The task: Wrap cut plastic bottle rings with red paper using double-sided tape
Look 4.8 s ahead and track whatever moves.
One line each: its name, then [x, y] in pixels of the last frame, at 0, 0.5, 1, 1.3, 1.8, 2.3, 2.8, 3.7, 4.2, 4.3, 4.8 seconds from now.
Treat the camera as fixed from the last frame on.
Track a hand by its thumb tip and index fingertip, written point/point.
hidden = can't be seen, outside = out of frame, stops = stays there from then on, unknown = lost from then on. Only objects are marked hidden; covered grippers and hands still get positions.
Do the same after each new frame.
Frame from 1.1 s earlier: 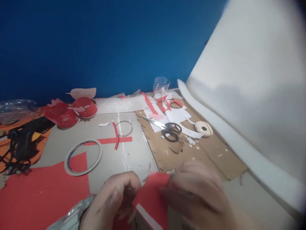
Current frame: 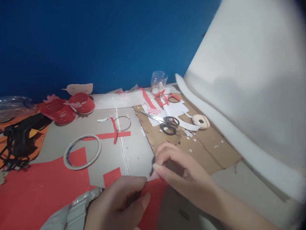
short red paper strip: [153, 203] [153, 198] [145, 171] [141, 176] [132, 153] [135, 156] stops
white tape backing strip: [154, 174] [164, 160] [156, 146] stops
white tape backing strip: [145, 222] [151, 229] [151, 195] [161, 192] [146, 169] hidden hidden hidden hidden hidden hidden
left hand: [142, 193]/[143, 198] [149, 187]/[148, 208] [142, 173]/[139, 199] [153, 185]/[152, 215] [136, 166]/[133, 188] [140, 172]/[135, 193] [141, 172]/[135, 194] [143, 176]/[141, 195] stops
right hand: [156, 166]/[160, 174] [165, 144]/[170, 160] [148, 170]/[160, 183] [149, 165]/[154, 175] [157, 180]/[162, 188] [150, 179]/[152, 196] [151, 181]/[153, 196] [153, 182]/[154, 198] [150, 184]/[147, 200] [149, 184]/[148, 200] [148, 186]/[153, 201]

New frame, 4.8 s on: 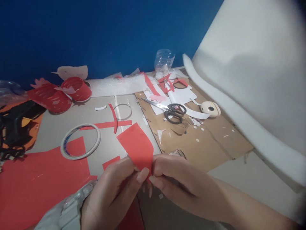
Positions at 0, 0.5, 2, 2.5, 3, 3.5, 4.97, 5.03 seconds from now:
short red paper strip: [137, 146] [139, 145] [130, 145] [146, 155] [145, 154] [176, 154] outside outside
left hand: [145, 168]/[143, 185] [144, 166]/[143, 183] [141, 160]/[141, 184] [149, 167]/[152, 191] [151, 164]/[152, 181] [129, 151]/[148, 180] unknown
right hand: [152, 178]/[157, 192] [155, 175]/[159, 188] [170, 140]/[173, 155] [169, 161]/[151, 159] [162, 162]/[148, 155] [179, 144]/[168, 151] unknown

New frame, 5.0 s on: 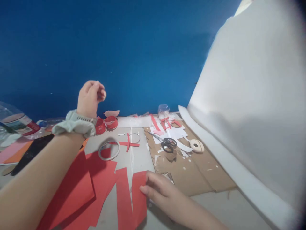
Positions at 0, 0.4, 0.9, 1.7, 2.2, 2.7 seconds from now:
short red paper strip: [139, 195] [93, 217] [95, 213] [150, 153] [152, 156] [153, 159]
long red paper strip: [124, 199] [124, 199] [124, 199] [140, 178] [156, 175] [138, 160]
left hand: [100, 80]/[101, 78] [82, 84]/[87, 84] unknown
right hand: [141, 183]/[142, 194] [99, 228]/[109, 229] [104, 208]/[113, 211] [154, 148]/[152, 153] unknown

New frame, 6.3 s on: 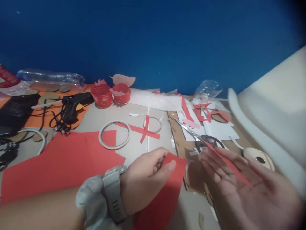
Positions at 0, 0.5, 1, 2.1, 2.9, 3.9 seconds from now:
short red paper strip: [227, 164] [202, 170] [213, 170] [205, 159] [196, 168] [204, 165]
long red paper strip: [164, 198] [162, 202] [163, 187] [162, 203] [160, 206] [159, 214]
left hand: [173, 159]/[167, 169] [176, 163]/[178, 170] [176, 163]/[172, 171] [179, 162]/[181, 174] [186, 175]/[185, 192] [184, 181]/[191, 187]
right hand: [236, 156]/[217, 150] [200, 170]/[208, 142] [221, 160]/[216, 168] [213, 155]/[210, 160] [186, 176]/[173, 170] [194, 170]/[191, 181]

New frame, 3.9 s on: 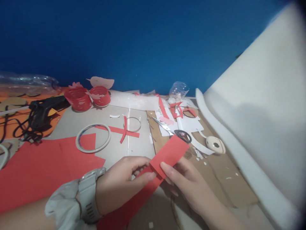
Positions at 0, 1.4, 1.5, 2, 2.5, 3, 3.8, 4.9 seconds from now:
left hand: [156, 171]/[161, 176] [154, 167]/[157, 171] [154, 166]/[157, 171] [154, 165]/[157, 172] [153, 166]/[159, 168] [153, 165]/[161, 166] [152, 166]/[158, 170] [156, 166]/[155, 174]
right hand: [160, 161]/[161, 170] [158, 159]/[160, 170] [158, 159]/[159, 168] [156, 159]/[159, 168] [157, 158]/[161, 168] [156, 159]/[161, 169] [156, 161]/[161, 172] [156, 162]/[165, 178]

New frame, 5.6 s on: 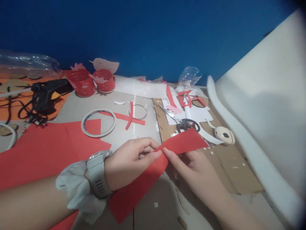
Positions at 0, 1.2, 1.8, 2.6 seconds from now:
short red paper strip: [183, 142] [167, 135] [158, 151] [153, 163]
long red paper strip: [137, 187] [140, 186] [164, 188] [170, 177]
left hand: [162, 151]/[162, 159] [156, 141]/[155, 155] [147, 154]/[160, 155] [149, 153]/[159, 151]
right hand: [164, 148]/[173, 166] [163, 150]/[168, 159] [176, 159]/[168, 159] [178, 155]/[174, 157]

